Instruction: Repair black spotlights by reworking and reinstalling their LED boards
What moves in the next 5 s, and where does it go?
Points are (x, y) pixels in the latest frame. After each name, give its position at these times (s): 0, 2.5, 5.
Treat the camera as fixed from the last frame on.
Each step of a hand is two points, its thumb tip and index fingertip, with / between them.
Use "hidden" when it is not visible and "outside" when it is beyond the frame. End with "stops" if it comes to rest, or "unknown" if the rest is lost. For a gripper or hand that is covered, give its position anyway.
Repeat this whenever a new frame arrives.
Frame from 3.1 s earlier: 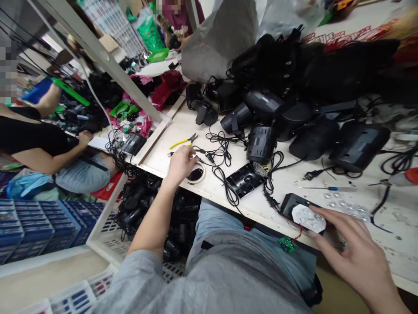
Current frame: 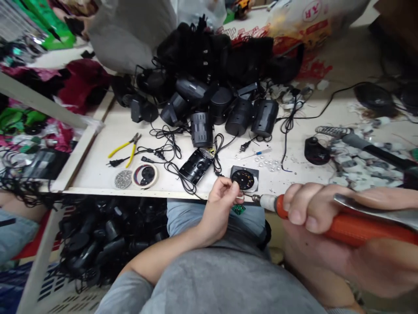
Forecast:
black perforated pattern disc: (244, 179) (253, 185) (251, 185)
orange electric screwdriver: (353, 222) (395, 219) hidden
left hand: (242, 183)/(233, 188) (258, 184)/(243, 191) (236, 188)/(253, 170)

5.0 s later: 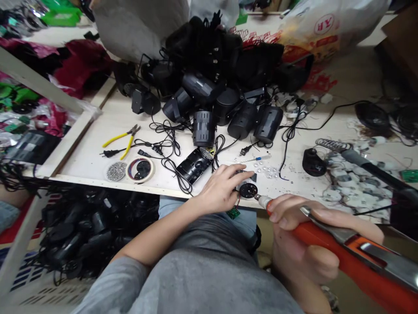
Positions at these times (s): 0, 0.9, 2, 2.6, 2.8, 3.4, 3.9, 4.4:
white LED and motor module with wired green board: (246, 188) (243, 182) (244, 181) (231, 197) (222, 189) (195, 164) (196, 167) (198, 168)
black perforated pattern disc: (248, 190) (251, 182) (249, 181) (234, 193) (224, 184) hidden hidden hidden
orange electric screwdriver: hidden (345, 164) hidden (302, 127) stops
open black spotlight half housing with power cord: (194, 166) (194, 166) (194, 166) (194, 166) (194, 166) (188, 171) (188, 173) (190, 174)
left hand: (232, 191)/(252, 175) (242, 190)/(249, 175) (241, 189)/(249, 173) (233, 210)/(232, 193) (208, 198)/(203, 176) (197, 183)/(178, 161) (198, 185)/(179, 162) (200, 185)/(181, 162)

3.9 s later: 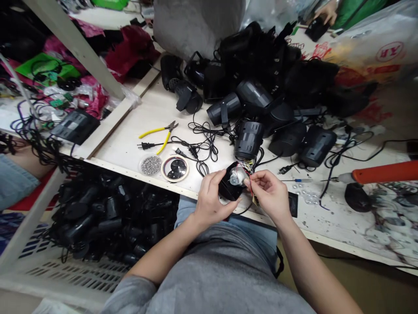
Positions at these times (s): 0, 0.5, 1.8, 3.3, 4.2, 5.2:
left hand: (240, 197)/(227, 171) (243, 198)/(231, 171) (249, 197)/(233, 169) (243, 189)/(230, 167) (250, 186)/(232, 168) (245, 188)/(227, 168)
right hand: (243, 179)/(250, 180) (247, 181)/(253, 181) (254, 179)/(249, 179) (252, 174)/(245, 171) (249, 170)/(246, 172) (253, 173)/(244, 171)

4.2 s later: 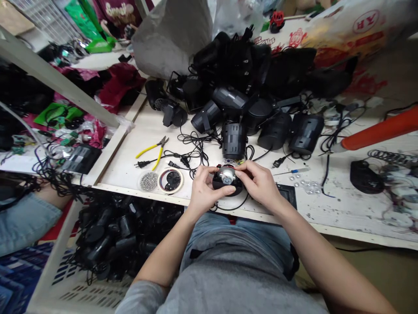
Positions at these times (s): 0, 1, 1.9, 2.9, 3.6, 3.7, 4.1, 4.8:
left hand: (238, 187)/(221, 172) (236, 190)/(217, 172) (232, 196)/(221, 172) (229, 193)/(224, 174) (226, 193)/(225, 175) (229, 195)/(225, 174) (225, 191)/(222, 174) (220, 192)/(221, 188)
right hand: (238, 171)/(235, 173) (242, 173)/(233, 173) (245, 186)/(248, 180) (242, 199)/(231, 195) (229, 189)/(217, 190) (230, 187)/(219, 188) (229, 191)/(218, 192) (240, 195)/(240, 185)

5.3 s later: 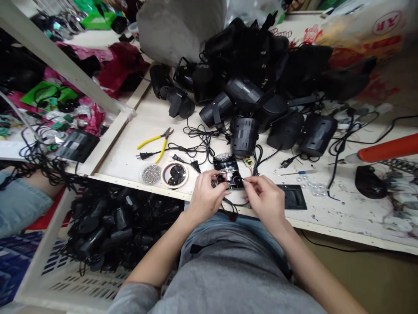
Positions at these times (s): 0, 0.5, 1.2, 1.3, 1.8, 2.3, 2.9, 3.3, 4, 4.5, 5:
left hand: (228, 190)/(228, 186) (228, 191)/(232, 181) (227, 190)/(233, 182) (227, 191)/(233, 182) (227, 190)/(232, 182) (222, 187)/(227, 179) (224, 186)/(209, 165) (226, 182)/(217, 163) (232, 184)/(216, 166) stops
right hand: (246, 182)/(244, 184) (242, 193)/(238, 181) (238, 185)/(238, 186) (236, 183)/(237, 186) (238, 191)/(233, 192) (237, 182)/(240, 177) (230, 183)/(238, 176) (231, 181)/(237, 174) (235, 168)/(235, 171) stops

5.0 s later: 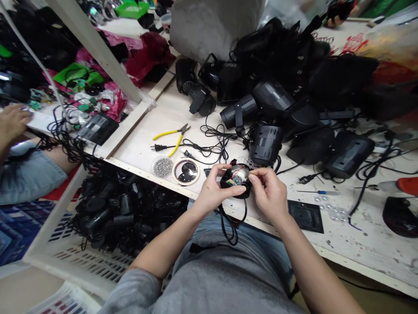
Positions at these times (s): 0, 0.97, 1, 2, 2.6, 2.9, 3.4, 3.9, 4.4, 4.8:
white LED and motor module with wired green board: (239, 176) (240, 176) (240, 176) (241, 177) (241, 176) (242, 176) (242, 178) (243, 176) (244, 184) (245, 185)
open black spotlight half housing with power cord: (236, 181) (237, 181) (237, 180) (239, 182) (239, 182) (241, 181) (241, 184) (240, 181) (244, 182) (246, 182)
left hand: (245, 188)/(231, 168) (248, 190)/(234, 169) (247, 190)/(234, 169) (249, 190)/(236, 169) (251, 190)/(235, 168) (253, 191)/(234, 169) (255, 194)/(233, 173) (255, 192)/(233, 170) (249, 203)/(234, 179) (240, 194)/(237, 179)
right hand: (252, 175)/(250, 176) (256, 176)/(248, 176) (257, 177)/(248, 176) (251, 176)/(251, 178) (252, 175)/(252, 176) (252, 174)/(254, 178) (252, 175)/(254, 184) (254, 172)/(257, 183) (255, 182)/(256, 189) (254, 184)/(254, 189)

